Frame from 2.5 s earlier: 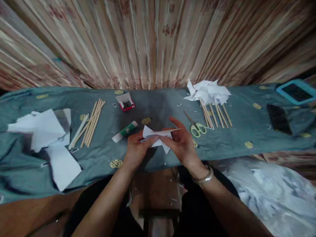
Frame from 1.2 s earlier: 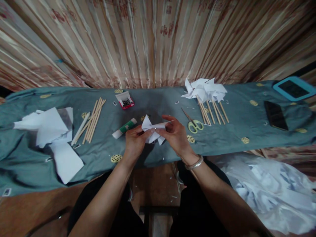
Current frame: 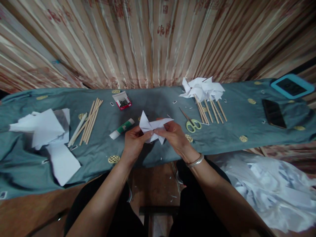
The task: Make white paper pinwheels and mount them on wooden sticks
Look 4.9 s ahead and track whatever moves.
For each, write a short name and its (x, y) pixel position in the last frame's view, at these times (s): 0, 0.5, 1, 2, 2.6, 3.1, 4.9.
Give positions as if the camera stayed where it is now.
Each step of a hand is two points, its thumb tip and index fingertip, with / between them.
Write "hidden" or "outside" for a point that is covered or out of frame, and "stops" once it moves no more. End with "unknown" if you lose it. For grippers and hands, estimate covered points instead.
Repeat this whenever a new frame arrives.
white paper pinwheel: (153, 128) (153, 129) (152, 130) (153, 129) (157, 129) (160, 130) (168, 150)
wooden stick: (88, 121) (88, 121) (88, 121) hidden (96, 120) (102, 129) (169, 141)
right hand: (153, 131)/(156, 123) (153, 131)/(154, 125) (152, 133)/(154, 126) (155, 131)/(157, 124) (159, 131)/(160, 125) (161, 131)/(162, 125) (183, 149)/(175, 142)

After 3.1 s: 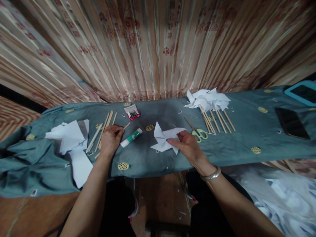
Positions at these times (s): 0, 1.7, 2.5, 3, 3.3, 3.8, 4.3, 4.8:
white paper pinwheel: (166, 139) (172, 158) (176, 162) stops
wooden stick: (115, 138) (173, 149) (175, 152) (175, 151) (175, 152) (176, 152) stops
left hand: (122, 130)/(123, 129) (172, 156)/(169, 156) (172, 158)/(171, 164) (171, 158)/(170, 163) (171, 158)/(172, 161) (169, 159)/(171, 162) (171, 159)/(172, 164) (172, 159)/(171, 164)
right hand: (167, 141)/(167, 135) (186, 158)/(177, 151) (188, 167)/(181, 155) (186, 167)/(181, 152) (188, 167)/(183, 152) (187, 170)/(182, 155) (185, 168)/(182, 153) (192, 166)/(183, 152)

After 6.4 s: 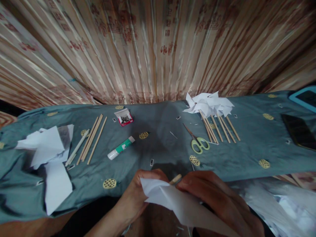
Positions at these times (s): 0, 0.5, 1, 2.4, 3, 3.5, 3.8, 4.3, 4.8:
white paper pinwheel: (175, 200) (175, 192) (168, 160) (161, 187) (167, 190) (171, 192) (171, 189) (170, 192) (168, 178)
wooden stick: (174, 180) (174, 177) (150, 191) (164, 171) (168, 172) (170, 175) (171, 175) (171, 177) (172, 178)
left hand: (164, 188)/(168, 190) (169, 186)/(166, 187) (163, 180)/(162, 169) (165, 184)/(160, 183) (165, 180)/(164, 188) (165, 184)/(166, 191) (166, 185)/(162, 195) stops
right hand: (189, 210)/(183, 185) (187, 192)/(183, 179) (170, 161)/(172, 152) (181, 189)/(174, 179) (179, 193)/(171, 183) (186, 194)/(175, 185) (186, 194)/(176, 184) (188, 201)/(179, 186) unknown

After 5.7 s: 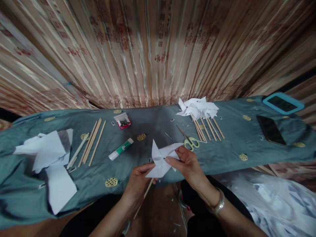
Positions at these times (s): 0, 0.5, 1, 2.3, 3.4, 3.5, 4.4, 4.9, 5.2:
white paper pinwheel: (163, 159) (154, 161) (146, 178) (153, 195) (148, 182) (148, 182) (149, 180) (149, 177) (151, 174)
wooden stick: (150, 184) (147, 203) (144, 220) (147, 210) (152, 202) (152, 201) (152, 200) (150, 201) (149, 211)
right hand: (165, 159)/(166, 151) (154, 163)/(154, 153) (151, 180)/(148, 174) (158, 195)/(160, 194) (157, 180)/(150, 178) (157, 180)/(150, 179) (157, 177)/(153, 177) (154, 173)/(152, 175) (153, 174)/(151, 171)

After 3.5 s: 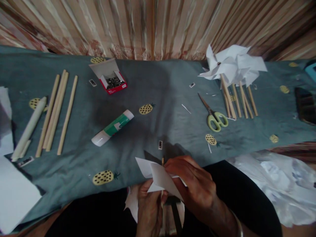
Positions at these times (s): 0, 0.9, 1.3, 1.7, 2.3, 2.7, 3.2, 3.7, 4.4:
white paper pinwheel: (160, 178) (160, 173) (160, 169) (161, 162) (161, 161) (160, 160) (159, 159) (161, 159) (169, 164)
wooden stick: (162, 194) (163, 193) (161, 198) (162, 211) (160, 218) (160, 218) (159, 217) (161, 221) (168, 221)
left hand: (165, 187)/(161, 184) (165, 181)/(163, 191) (166, 184)/(166, 187) (167, 189)/(163, 180) (168, 188)/(164, 180) (168, 191)/(163, 180) (167, 191)/(163, 181) (171, 196)/(164, 181) (180, 194)/(173, 185)
right hand: (174, 174)/(164, 174) (171, 169)/(167, 169) (167, 163)/(165, 166) (164, 163)/(160, 159) (166, 161)/(166, 159) (165, 162)/(163, 155) (166, 163)/(161, 148) (165, 161)/(165, 156) (174, 167)/(175, 159)

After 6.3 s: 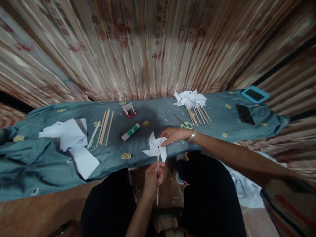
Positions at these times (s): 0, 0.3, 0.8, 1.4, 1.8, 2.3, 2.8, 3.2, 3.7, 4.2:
white paper pinwheel: (157, 147) (158, 127) (167, 115) (164, 113) (155, 111) (148, 108) (158, 111) (161, 112) stops
wooden stick: (158, 174) (158, 155) (163, 138) (166, 136) (164, 132) (159, 129) (161, 133) stops
left hand: (161, 161)/(163, 166) (162, 142)/(163, 147) (168, 126)/(169, 134) (168, 125)/(168, 132) (164, 123)/(164, 129) (158, 121)/(157, 123) (164, 127)/(162, 130) stops
right hand: (161, 147)/(161, 144) (180, 114)/(175, 115) (175, 116)/(173, 118) (169, 117)/(167, 119) (166, 119)/(165, 120) (158, 131)/(159, 135) (172, 111)/(171, 115) (171, 110)/(170, 116) (170, 111)/(169, 119) (165, 116)/(166, 123)

